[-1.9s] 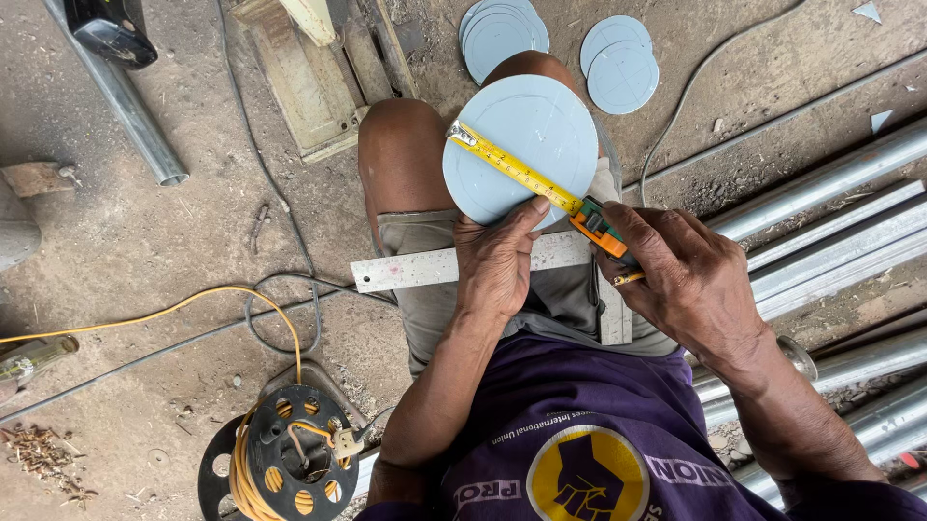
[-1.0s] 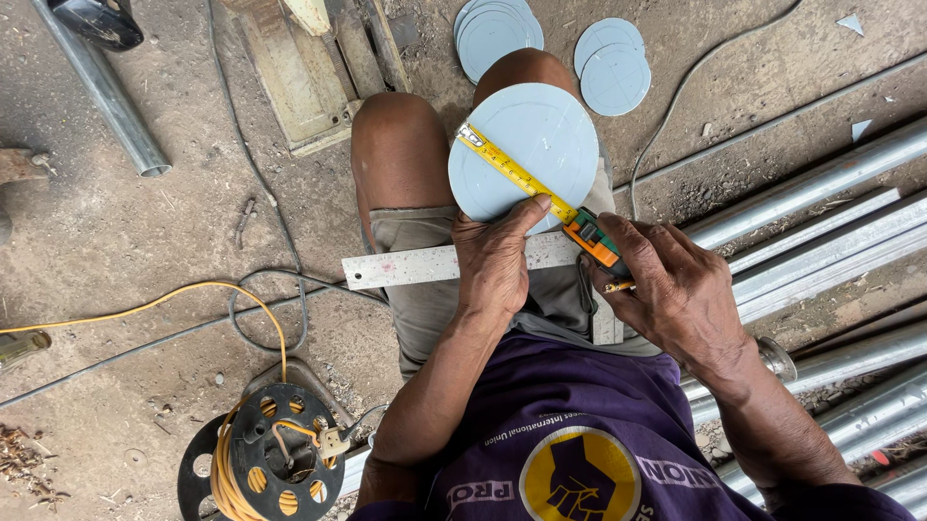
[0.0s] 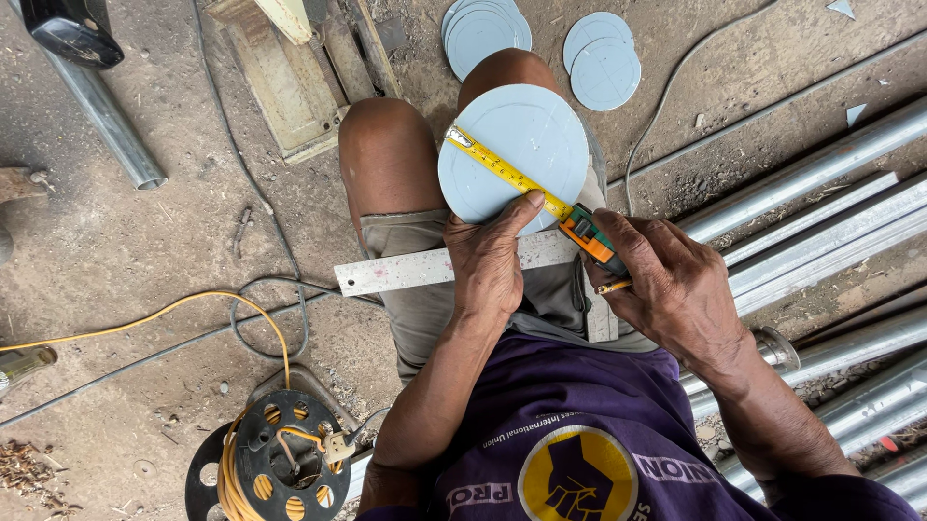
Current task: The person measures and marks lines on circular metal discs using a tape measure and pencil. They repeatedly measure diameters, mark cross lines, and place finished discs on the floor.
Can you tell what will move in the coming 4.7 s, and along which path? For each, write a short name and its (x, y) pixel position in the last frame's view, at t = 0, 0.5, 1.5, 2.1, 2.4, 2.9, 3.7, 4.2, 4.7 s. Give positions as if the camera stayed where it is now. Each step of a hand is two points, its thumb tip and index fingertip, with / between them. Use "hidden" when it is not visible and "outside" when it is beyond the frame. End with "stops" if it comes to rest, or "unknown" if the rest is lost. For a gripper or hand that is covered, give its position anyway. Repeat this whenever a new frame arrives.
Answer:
pale blue metal disc: (514, 159) (519, 164) (516, 166) (517, 166) (517, 168) (521, 172) (537, 171) (534, 173) (529, 172)
orange and green tape measure: (591, 237) (593, 241) (585, 242) (584, 244) (588, 250) (593, 263) (596, 279) (567, 248) (574, 259)
wooden pencil: (617, 287) (618, 288) (616, 293) (616, 295) (616, 297) (683, 277) (576, 226) (569, 228) (581, 234)
left hand: (536, 204)/(517, 183) (539, 206)/(521, 186) (537, 210)/(522, 190) (537, 211)/(524, 192) (537, 215)/(527, 197) (542, 218)/(525, 193) (555, 227)/(540, 198) (550, 224)/(541, 203) (546, 221)/(538, 200)
right hand: (594, 282)/(601, 212) (595, 282)/(607, 216) (594, 281)/(588, 220) (590, 287)/(590, 222) (583, 292)/(595, 218) (673, 267)/(665, 241) (551, 221)/(545, 183) (568, 253)/(561, 212) (583, 275)/(577, 234)

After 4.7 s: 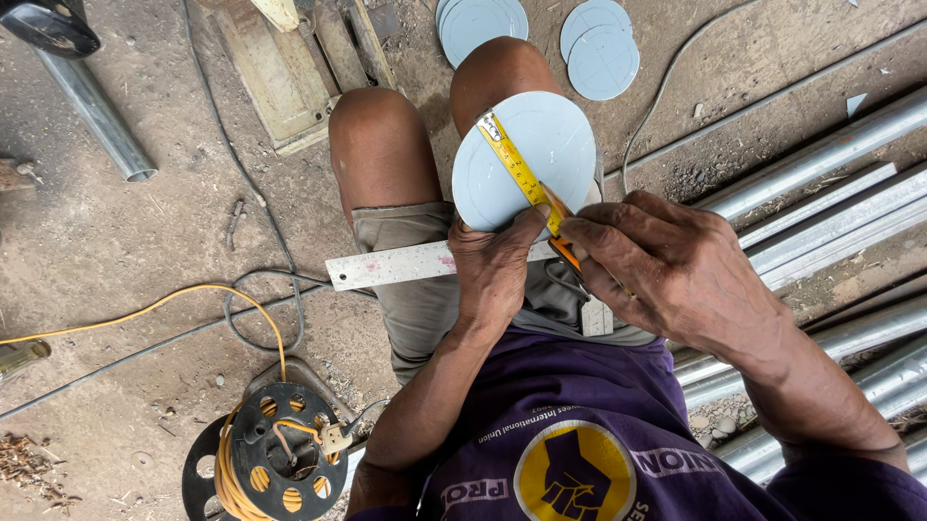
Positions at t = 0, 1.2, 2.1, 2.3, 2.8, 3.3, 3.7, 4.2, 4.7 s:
pale blue metal disc: (524, 164) (540, 172) (513, 136) (481, 122) (480, 117) (460, 98) (493, 135) (495, 150) (492, 146)
orange and green tape measure: (569, 252) (584, 275) (651, 229) (720, 196) (719, 199) (723, 197) (605, 232) (587, 233) (581, 232)
wooden pencil: (577, 227) (594, 224) (669, 171) (737, 138) (737, 143) (745, 140) (617, 181) (597, 181) (593, 183)
left hand: (541, 213)/(534, 193) (553, 222)/(552, 207) (522, 188)/(505, 145) (483, 181)/(454, 132) (411, 154)/(442, 133) (419, 156)/(429, 122) (421, 166)/(439, 135) (411, 169)/(439, 150) (433, 163)/(453, 144)
right hand: (578, 269)/(572, 227) (579, 248)/(580, 212) (608, 239)/(659, 203) (677, 209)/(722, 175) (675, 211)/(717, 182) (681, 205)/(725, 179) (586, 252)/(612, 204) (568, 257)/(589, 200) (561, 256)/(585, 202)

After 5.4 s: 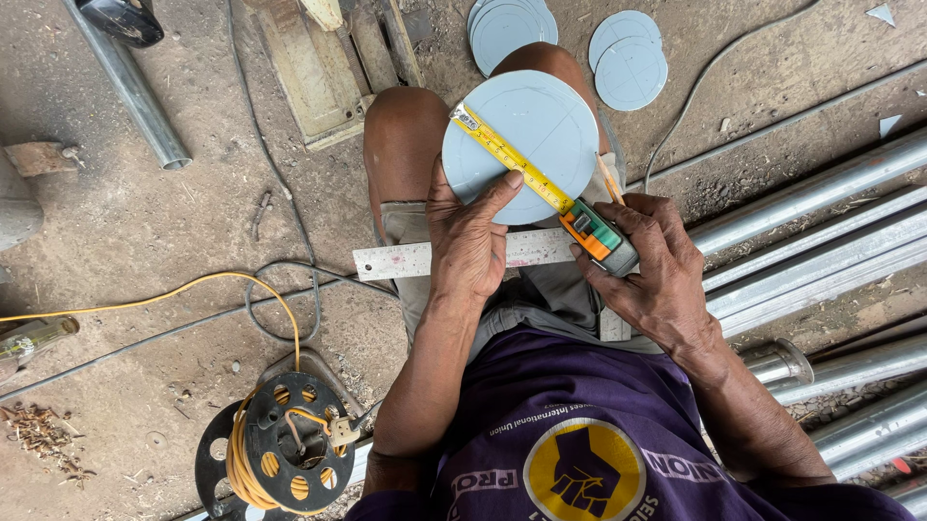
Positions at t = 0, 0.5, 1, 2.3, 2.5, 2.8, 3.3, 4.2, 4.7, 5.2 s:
pale blue metal disc: (520, 146) (520, 148) (517, 150) (533, 162) (542, 166) (543, 166) (549, 170) (543, 170) (516, 159) (536, 140)
orange and green tape measure: (598, 236) (597, 237) (594, 237) (591, 248) (575, 231) (568, 221) (582, 245) (561, 269) (580, 252) (594, 218)
wooden pencil: (614, 190) (614, 190) (615, 187) (643, 236) (581, 201) (560, 188) (591, 225) (635, 278) (608, 213) (612, 195)
left hand: (515, 187)/(481, 144) (513, 174)/(484, 148) (511, 174)/(482, 148) (527, 182)/(502, 156) (536, 188)/(514, 167) (535, 190)/(516, 169) (543, 192)/(525, 173) (538, 190)/(521, 178) (511, 172)/(480, 140) (533, 152)/(486, 110)
right hand: (577, 255)/(603, 203) (578, 255)/(603, 206) (568, 265)/(601, 205) (622, 239)/(623, 206) (573, 224)/(564, 182) (555, 214)/(537, 163) (584, 253)/(566, 211) (633, 284)/(611, 261) (561, 272)/(600, 222) (592, 250)/(604, 211)

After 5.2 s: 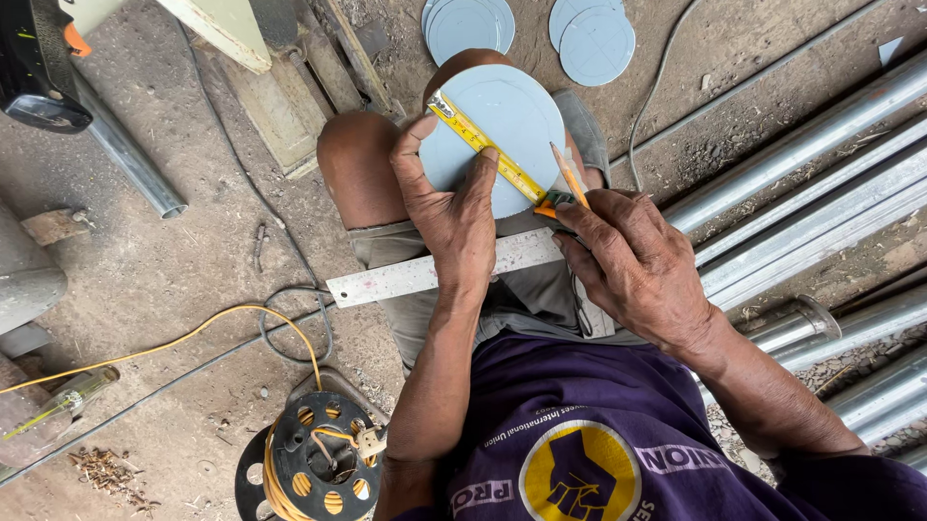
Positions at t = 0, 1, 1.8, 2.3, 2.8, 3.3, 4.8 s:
pale blue metal disc: (492, 140) (516, 132) (523, 127) (529, 125) (536, 116) stops
orange and green tape measure: (562, 211) (576, 211) (585, 210) (597, 207) (608, 209) (606, 208) (603, 202)
wooden pencil: (575, 185) (599, 181) (606, 190) (634, 222) (636, 166) (618, 164) (629, 131)
left hand: (492, 152)/(437, 119) (538, 174)/(453, 109) (556, 179)/(456, 109) (564, 182)/(463, 111) (572, 175)/(466, 102) (576, 172)/(472, 103) (567, 173)/(468, 100)
right hand: (566, 244)/(567, 205) (584, 253)/(587, 200) (592, 251)/(592, 210) (617, 225)/(603, 204) (607, 174)/(606, 177) (584, 175)/(584, 171) (601, 167)/(611, 143)

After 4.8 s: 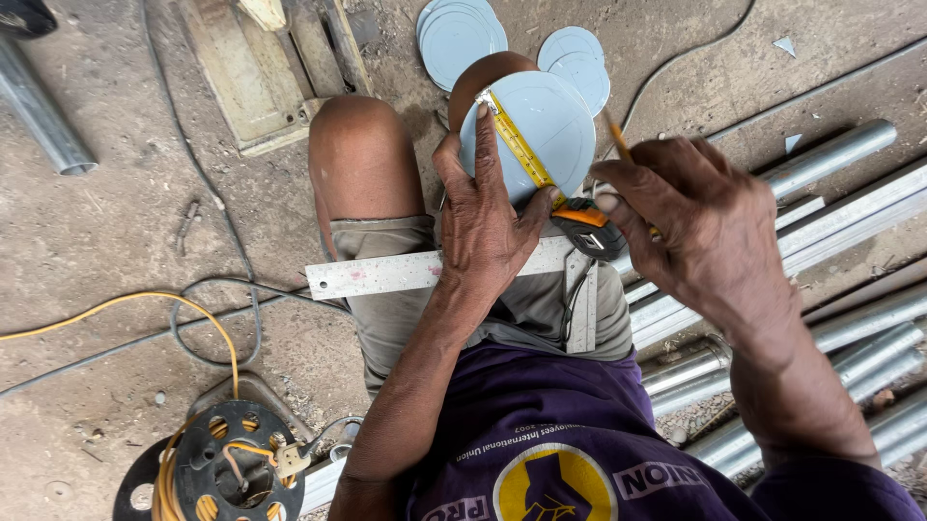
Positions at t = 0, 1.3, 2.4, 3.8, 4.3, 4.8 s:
pale blue metal disc: (527, 142) outside (605, 160) (600, 89) stops
orange and green tape measure: (587, 229) (646, 234) (647, 261) (587, 247) (585, 252) (536, 232)
wooden pencil: (630, 166) (635, 177) hidden (599, 197) (596, 197) (563, 197)
left hand: (553, 197)/(476, 110) (383, 95)/(328, 50) (575, 162)/(577, 114) (474, 31)/outside (478, 93)/(427, 3) (457, 82)/(407, 20)
right hand: (601, 195)/(610, 175) (687, 189)/(659, 210) (663, 213)/(648, 214) (622, 214)/(596, 211) (619, 221)/(596, 221) (557, 212)/(546, 211)

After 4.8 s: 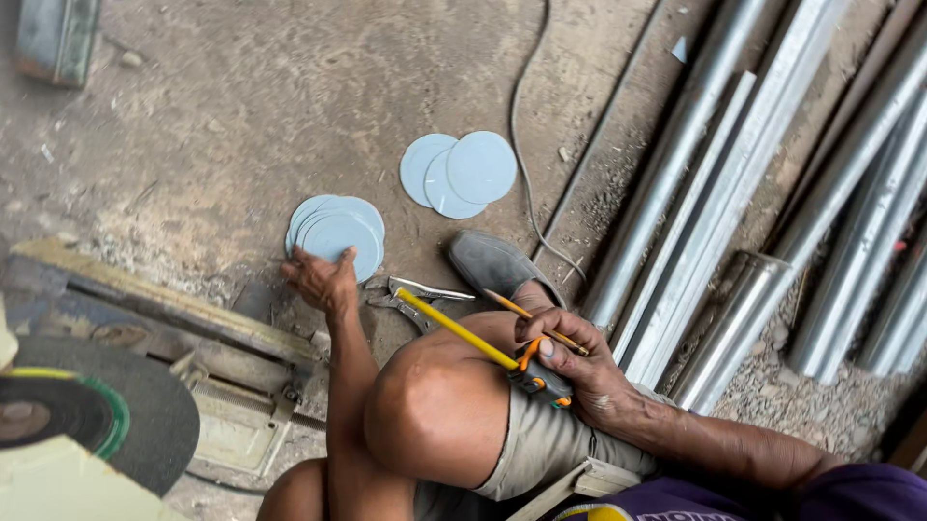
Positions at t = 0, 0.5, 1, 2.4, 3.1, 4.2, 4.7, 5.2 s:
orange and green tape measure: (540, 376) (541, 381) (568, 363) (582, 336) (578, 336) (627, 310) (604, 318) (582, 323)
wooden pencil: (536, 321) (536, 325) (559, 308) (576, 286) (571, 284) (633, 261) (608, 271) (564, 273)
pale blue metal disc: (342, 250) (342, 250) (342, 250) (342, 249) (338, 240) (485, 401) (474, 383) (474, 381)
left hand: (361, 240)/(280, 235) (348, 219)/(288, 218) (400, 246)/(309, 187) (401, 245)/(291, 219) (394, 229)/(279, 210) (525, 400)/(447, 366) (442, 389)/(403, 375) (410, 422)/(404, 393)
right hand: (543, 349)/(531, 340) (542, 354)/(530, 346) (575, 334)/(561, 321) (590, 311)/(574, 291) (586, 310)/(571, 287) (641, 286)/(626, 256) (617, 300)/(598, 263) (591, 301)/(570, 274)

